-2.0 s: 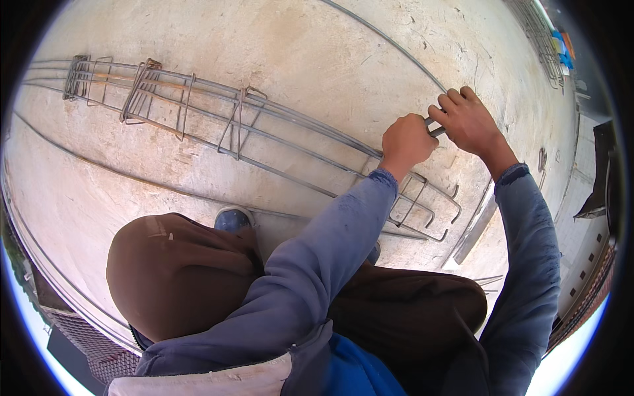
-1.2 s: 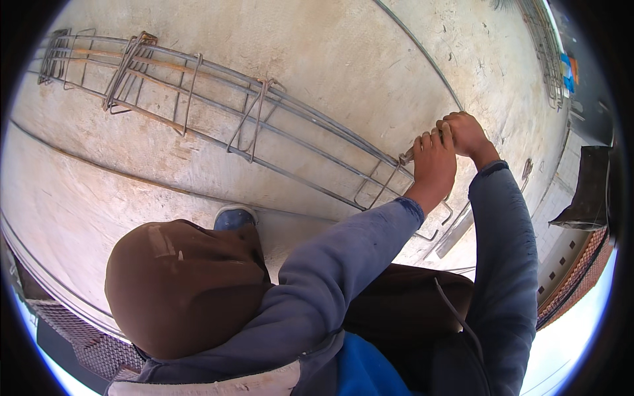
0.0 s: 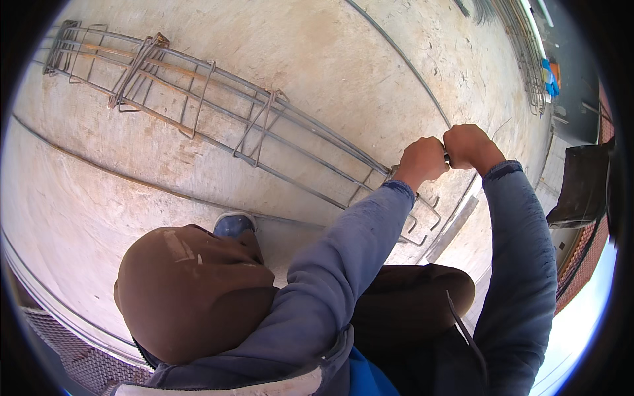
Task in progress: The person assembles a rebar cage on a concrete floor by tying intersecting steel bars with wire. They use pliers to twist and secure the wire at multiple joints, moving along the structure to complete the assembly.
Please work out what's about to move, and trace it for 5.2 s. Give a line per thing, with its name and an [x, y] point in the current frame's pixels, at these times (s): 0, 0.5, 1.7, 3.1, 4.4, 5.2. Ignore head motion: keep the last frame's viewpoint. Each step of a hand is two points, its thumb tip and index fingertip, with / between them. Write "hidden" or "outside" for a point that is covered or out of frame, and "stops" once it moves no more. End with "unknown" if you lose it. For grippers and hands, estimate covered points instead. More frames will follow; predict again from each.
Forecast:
left hand: [442, 163]/[437, 157] [441, 169]/[442, 156] [436, 177]/[442, 155] [373, 161]/[374, 153] [375, 167]/[370, 158] [381, 159]/[378, 154]
right hand: [461, 158]/[461, 154] [457, 160]/[455, 149] [455, 166]/[450, 155] [382, 178]/[387, 161] [385, 156]/[382, 155] [389, 159]/[387, 144]

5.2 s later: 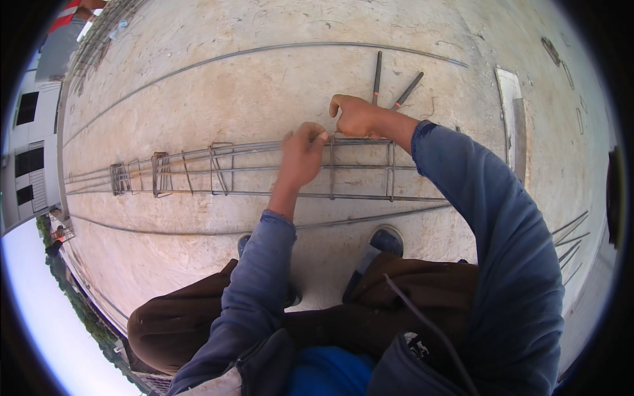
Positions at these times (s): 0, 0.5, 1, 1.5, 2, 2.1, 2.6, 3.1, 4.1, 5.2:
left hand: [324, 133]/[322, 132] [329, 134]/[322, 128] [334, 139]/[324, 137] [335, 138]/[323, 139] [334, 141]/[322, 141] [332, 142]/[320, 142] [331, 147]/[322, 148] [332, 147]/[322, 148] [327, 146]/[323, 141] [329, 129]/[330, 127]
right hand: [340, 128]/[336, 117] [336, 126]/[332, 114] [349, 131]/[345, 124] [339, 133]/[337, 133] [360, 136]/[356, 137] [364, 136]/[360, 137] [338, 139]/[344, 136] [347, 143]/[349, 140] [332, 127]/[343, 119] [331, 123]/[334, 125]

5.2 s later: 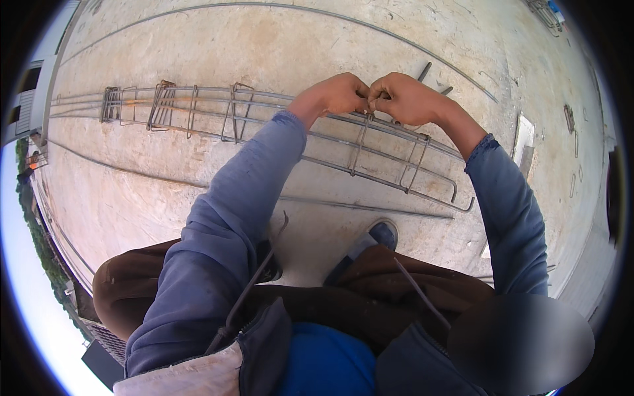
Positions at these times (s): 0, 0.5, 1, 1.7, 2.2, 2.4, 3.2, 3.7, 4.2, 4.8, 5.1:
steel pliers with black handles: [428, 83] [428, 83] [428, 83] [428, 83] [422, 100] [414, 100] [418, 99] [400, 82] [413, 81] [420, 86] [405, 97]
thin tie wire: [369, 105] [362, 99] [354, 97] [359, 98] [375, 72] [369, 63] [347, 62] [359, 57] hidden hidden hidden
left hand: [366, 110]/[365, 108] [365, 113]/[352, 92] [377, 112]/[373, 109] [364, 101]/[355, 99] [366, 84]/[369, 85] [370, 72]/[370, 71] [356, 69]/[357, 74] [371, 69]/[375, 74] [414, 107]/[404, 83] [430, 103]/[419, 104] [429, 105]/[422, 106]
right hand: [377, 105]/[376, 108] [363, 94]/[363, 93] [356, 97]/[354, 92] [378, 113]/[375, 114] [442, 99]/[424, 90] [433, 95]/[411, 85] [443, 102]/[447, 104] [420, 72]/[425, 71] [440, 80]/[438, 72] [437, 76]/[425, 64] [417, 86]/[401, 60]

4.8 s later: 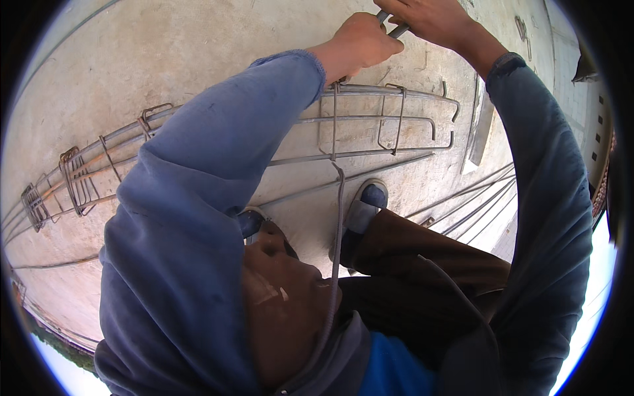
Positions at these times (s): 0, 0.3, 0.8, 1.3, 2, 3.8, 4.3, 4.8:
steel pliers with black handles: [384, 32] [366, 47] [368, 42] [381, 21] [363, 70] [385, 50] [366, 57] [362, 52]
left hand: [397, 49]/[383, 50] [396, 50]/[386, 51] [396, 45]/[388, 47] [389, 29]/[378, 26] [409, 35]/[397, 35] [419, 40]/[403, 31] [415, 42]/[394, 43] [401, 30]/[393, 36]
right hand: [402, 16]/[384, 3] [374, 28]/[349, 0] [382, 11]/[387, 5] [389, 9]/[390, 3] [405, 20]/[408, 13] [408, 24]/[398, 11] [393, 16]/[393, 8] [385, 9]/outside

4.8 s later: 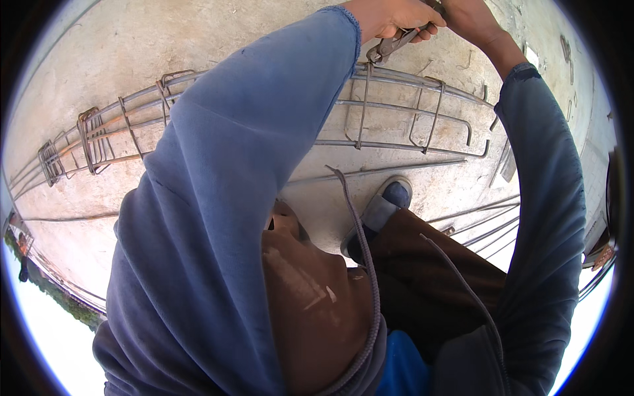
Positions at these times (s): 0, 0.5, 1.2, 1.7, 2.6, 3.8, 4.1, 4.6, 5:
steel pliers with black handles: [400, 37] [404, 35] [433, 5] [377, 52] [395, 36] [437, 113] [343, 120] [249, 172] [302, 169]
left hand: [444, 21]/[436, 27] [452, 26]/[442, 29] [441, 16]/[420, 1] [439, 14]/[430, 18] [452, 25]/[440, 26] [439, 104]/[437, 114] [340, 110]/[354, 113] [208, 176]/[204, 177] [151, 159]/[145, 156]
right hand: outside [433, 7]/outside outside outside [450, 5]/outside [406, 188]/[416, 157] [351, 201]/[351, 146] [259, 209]/[235, 194] [301, 186]/[293, 163]

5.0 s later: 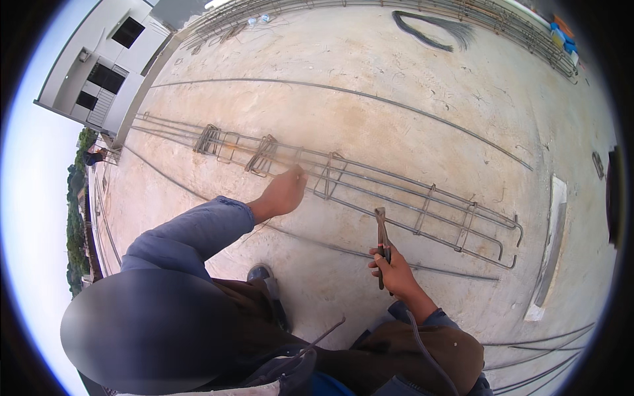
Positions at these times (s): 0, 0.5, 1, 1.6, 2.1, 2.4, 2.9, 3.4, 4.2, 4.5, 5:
steel pliers with black handles: [382, 246] [310, 226] stops
rectangular steel stirrup: [332, 175] [343, 174] [348, 178] [356, 183] [373, 191] [378, 195] [379, 192] [380, 191] [376, 187] stops
left hand: [314, 178]/[307, 178] [340, 188]/[328, 174] [329, 184]/[334, 180] [303, 181]/[306, 176] [326, 206]/[327, 210] [352, 239]/[358, 239] [367, 223]/[372, 223] [369, 217]/[371, 221] [374, 221]/[379, 222] stops
right hand: [377, 254]/[377, 245] [354, 222]/[360, 209] [340, 187]/[351, 184] [344, 185]/[348, 187] [365, 195]/[371, 199] [372, 199]/[379, 202] [375, 195]/[378, 199] [387, 196]/[394, 195] [377, 204]/[376, 201] [377, 210]/[378, 203] [376, 216]/[379, 211]

